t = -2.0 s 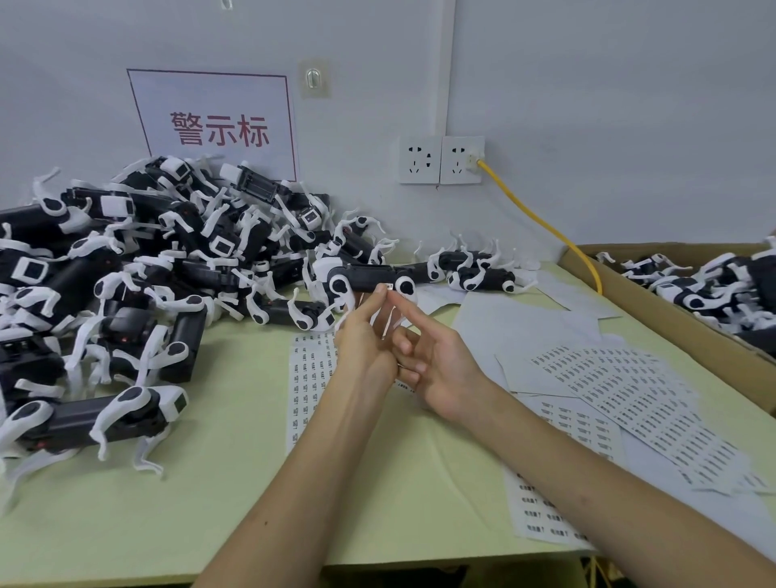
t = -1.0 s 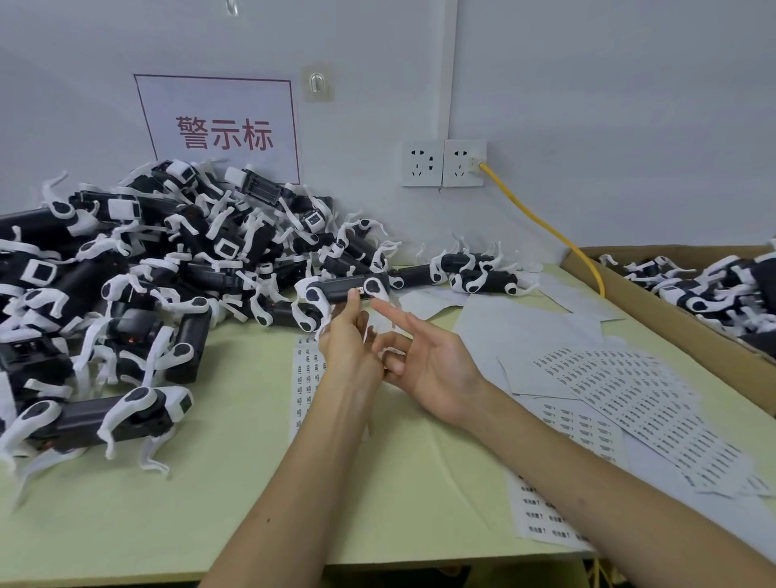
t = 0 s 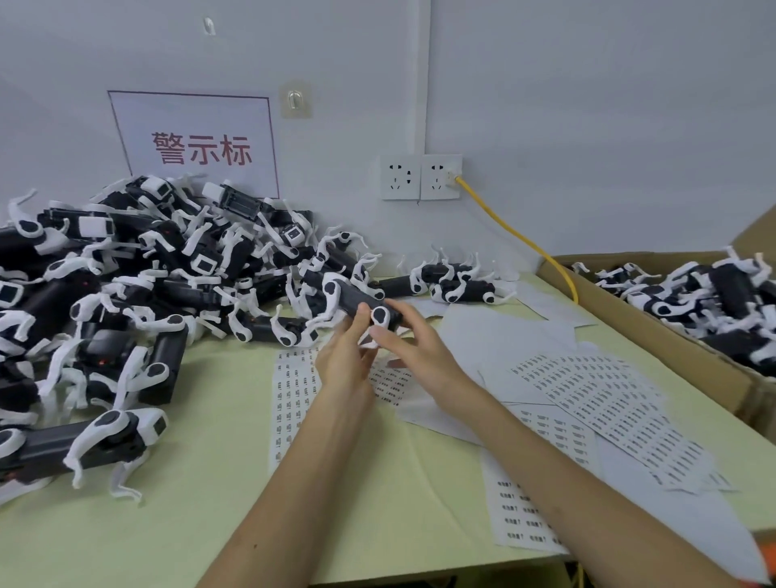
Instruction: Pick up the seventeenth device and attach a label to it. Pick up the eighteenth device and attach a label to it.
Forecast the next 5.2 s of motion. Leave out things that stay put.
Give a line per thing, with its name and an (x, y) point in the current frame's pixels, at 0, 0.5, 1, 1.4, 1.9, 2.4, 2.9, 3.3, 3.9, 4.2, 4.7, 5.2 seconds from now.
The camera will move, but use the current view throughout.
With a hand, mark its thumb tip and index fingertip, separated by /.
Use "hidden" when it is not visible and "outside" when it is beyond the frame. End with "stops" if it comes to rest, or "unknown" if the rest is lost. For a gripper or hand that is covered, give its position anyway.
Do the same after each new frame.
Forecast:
black and white robot dog toy: (360, 303) (468, 264) (629, 268) stops
black and white robot dog toy: (272, 330) (272, 330) (272, 330) (272, 330) (291, 331) (340, 286) (370, 293) (355, 303) (374, 314) (399, 329) (395, 330) (377, 317)
left hand: (365, 305)/(366, 309) (392, 331)/(396, 318) (387, 331)/(396, 321) (332, 325)/(309, 297) (293, 323)/(299, 325) (300, 288)/(322, 293) (334, 287)/(364, 300) (328, 282)/(375, 299) (373, 308)/(389, 319) (396, 327)/(410, 335) (386, 321)/(407, 325) (368, 303)/(390, 307)
right hand: (370, 328)/(377, 302) (502, 266)/(472, 278) (518, 289)/(506, 284) (496, 290)/(484, 288) (487, 292)/(475, 292) (427, 298)/(423, 293) (366, 349)/(382, 304) (367, 341)/(368, 308) (387, 318)/(392, 325) (397, 307)/(399, 317) (402, 304)/(397, 309) (386, 326)/(377, 299)

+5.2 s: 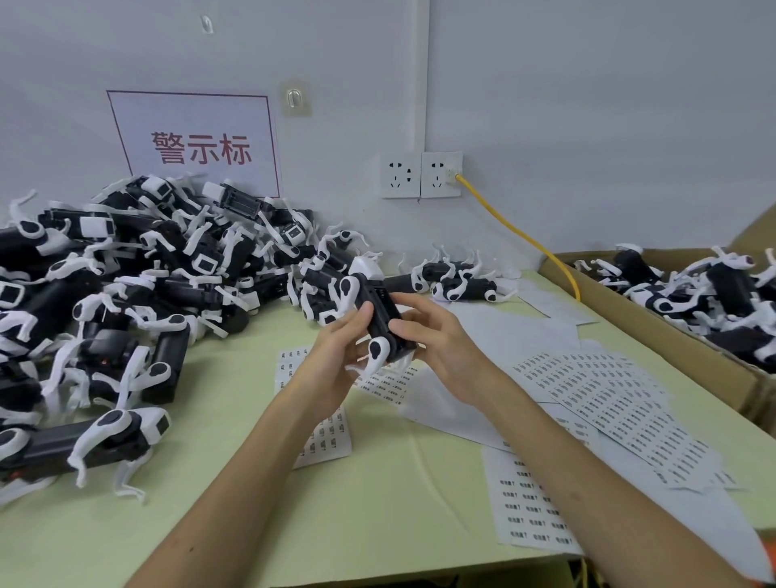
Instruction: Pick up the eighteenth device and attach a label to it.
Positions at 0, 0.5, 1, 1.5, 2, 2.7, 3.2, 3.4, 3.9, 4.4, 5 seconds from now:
black and white robot dog toy: (380, 315) (396, 332) (358, 306) (321, 304) (270, 310) (288, 303) (336, 296) (328, 294) (335, 295) (348, 302) (372, 316)
narrow white label sheet: (313, 407) (313, 407) (313, 407) (313, 407) (313, 407) (394, 399) (397, 412) (398, 410) (398, 402) (396, 410) (421, 422)
left hand: (371, 301)/(392, 305) (402, 321)/(410, 326) (346, 292)/(375, 300) (307, 291)/(318, 293) (255, 300)/(278, 323) (271, 288)/(298, 299) (323, 284)/(360, 281) (316, 282)/(351, 279) (319, 283)/(357, 282) (336, 285)/(371, 292) (358, 297)/(387, 306)
right hand: (388, 325)/(380, 298) (398, 305)/(414, 323) (390, 321)/(380, 311) (374, 386)/(386, 336) (338, 409)/(336, 408) (374, 363)/(370, 312) (376, 343)/(374, 318) (380, 343)/(382, 325) (379, 352)/(379, 329) (386, 341)/(385, 342) (391, 323)/(394, 340)

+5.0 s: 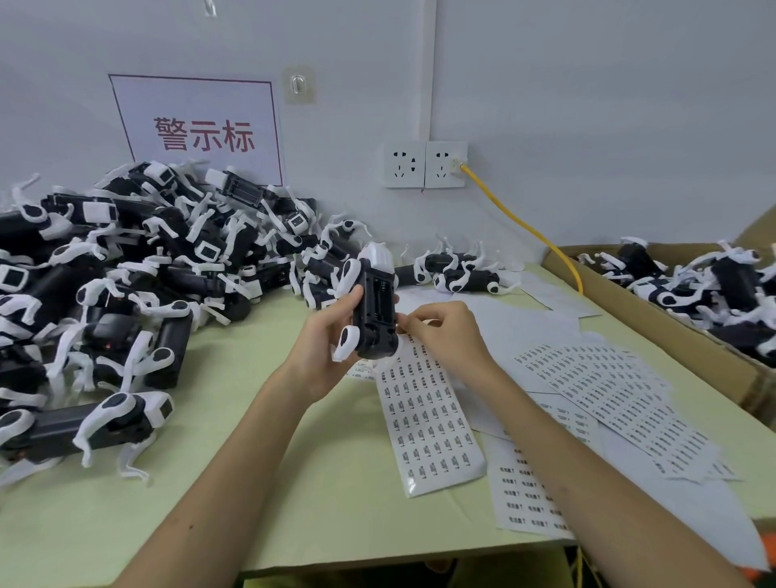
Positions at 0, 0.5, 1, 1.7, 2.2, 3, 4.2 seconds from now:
black and white robot dog toy: (375, 304) (381, 309) (390, 318) (374, 311) (353, 307) (374, 301) (379, 306)
narrow white label sheet: (422, 410) (427, 414) (431, 416) (399, 403) (355, 390) (318, 388) (318, 388)
small white label: hidden hidden hidden (407, 322) (424, 318) hidden hidden
left hand: (361, 285)/(390, 295) (371, 293)/(403, 303) (382, 305)/(402, 325) (373, 298)/(391, 302) (352, 284)/(360, 298) (362, 281)/(402, 299) (370, 284)/(411, 304)
right hand: (393, 313)/(396, 329) (393, 324)/(402, 341) (401, 330)/(399, 340) (416, 313)/(416, 297) (440, 280)/(419, 286) (421, 286)/(396, 294) (410, 293)/(384, 304)

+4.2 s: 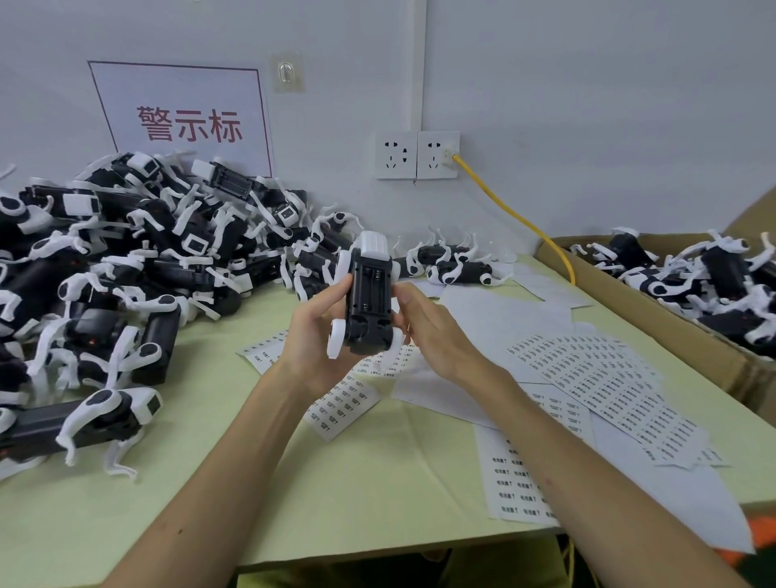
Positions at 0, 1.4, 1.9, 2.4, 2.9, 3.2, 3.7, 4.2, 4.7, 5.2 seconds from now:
black and white robot dog toy: (370, 298) (360, 288) (373, 294) (362, 289) (327, 276) (338, 262) (346, 266) stops
small white label: hidden (408, 332) (412, 332) (398, 299) (382, 261) (365, 267) (365, 271) stops
left hand: (361, 276)/(402, 296) (341, 271)/(382, 275) (358, 277)/(388, 284) (358, 273)/(378, 287) (325, 273)/(345, 277) (345, 262)/(361, 271) (360, 270)/(387, 281) (366, 269)/(389, 286) (367, 269)/(386, 288) (368, 276)/(367, 281)
right hand: (401, 284)/(375, 296) (387, 318)/(387, 322) (388, 322)/(390, 323) (410, 297)/(410, 301) (402, 294)/(376, 267) (387, 305)/(361, 273) (383, 304)/(360, 278) stops

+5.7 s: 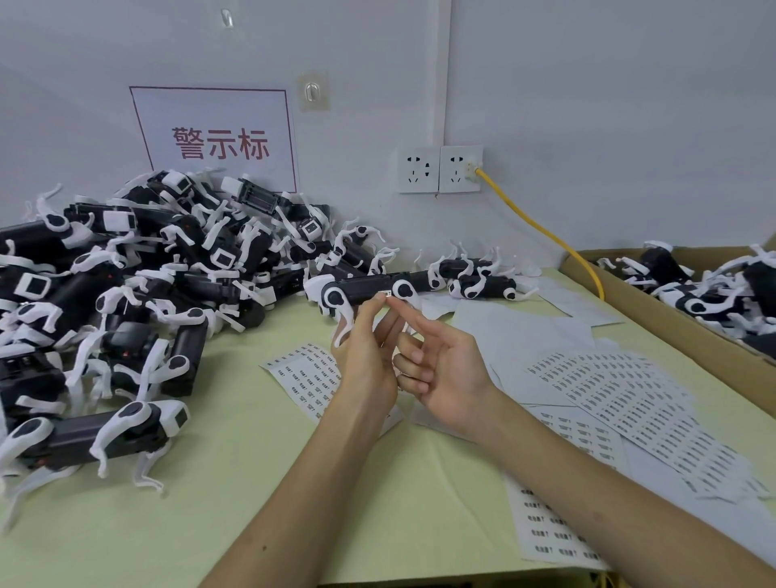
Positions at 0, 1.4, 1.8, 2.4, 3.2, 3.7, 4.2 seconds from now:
black and white robot dog toy: (364, 289) (329, 305) (346, 298) (377, 294) (446, 290) outside outside
left hand: (390, 294)/(388, 301) (346, 300)/(347, 309) (362, 295)/(368, 300) (379, 299)/(398, 310) (415, 331)/(428, 329) (407, 329)/(424, 329) (366, 301)/(356, 286)
right hand: (406, 320)/(380, 300) (435, 312)/(410, 298) (442, 306)/(415, 306) (417, 305)/(401, 307) (469, 284)/(462, 290) (558, 276)/(535, 268) (483, 297)/(468, 301)

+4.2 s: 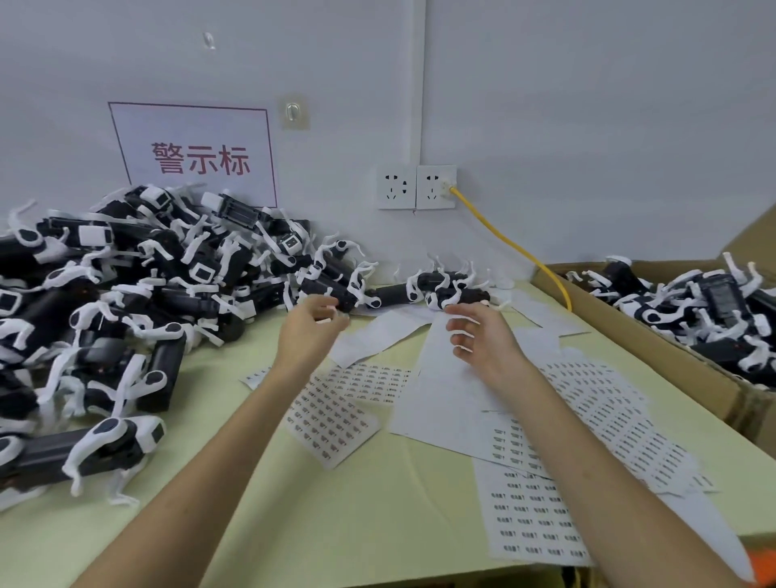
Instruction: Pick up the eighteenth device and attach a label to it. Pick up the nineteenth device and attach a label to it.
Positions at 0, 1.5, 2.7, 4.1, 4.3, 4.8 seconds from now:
black and white robot dog toy: (314, 308) (378, 320) (386, 300) (319, 288) (303, 292) (277, 282)
black and white robot dog toy: (331, 293) (397, 344) hidden (402, 320) stops
narrow white label sheet: (314, 415) (314, 415) (314, 415) (314, 415) (318, 409) (391, 325)
left hand: (345, 314)/(336, 300) (332, 299)/(342, 310) (383, 311)/(402, 310) (328, 293)/(339, 296) (319, 294)/(324, 307) (275, 272)/(282, 300)
right hand: (457, 310)/(443, 313) (398, 347)/(396, 311) (401, 316)/(400, 291) (336, 422)/(326, 379) (323, 446)/(314, 389) (382, 336)/(390, 306)

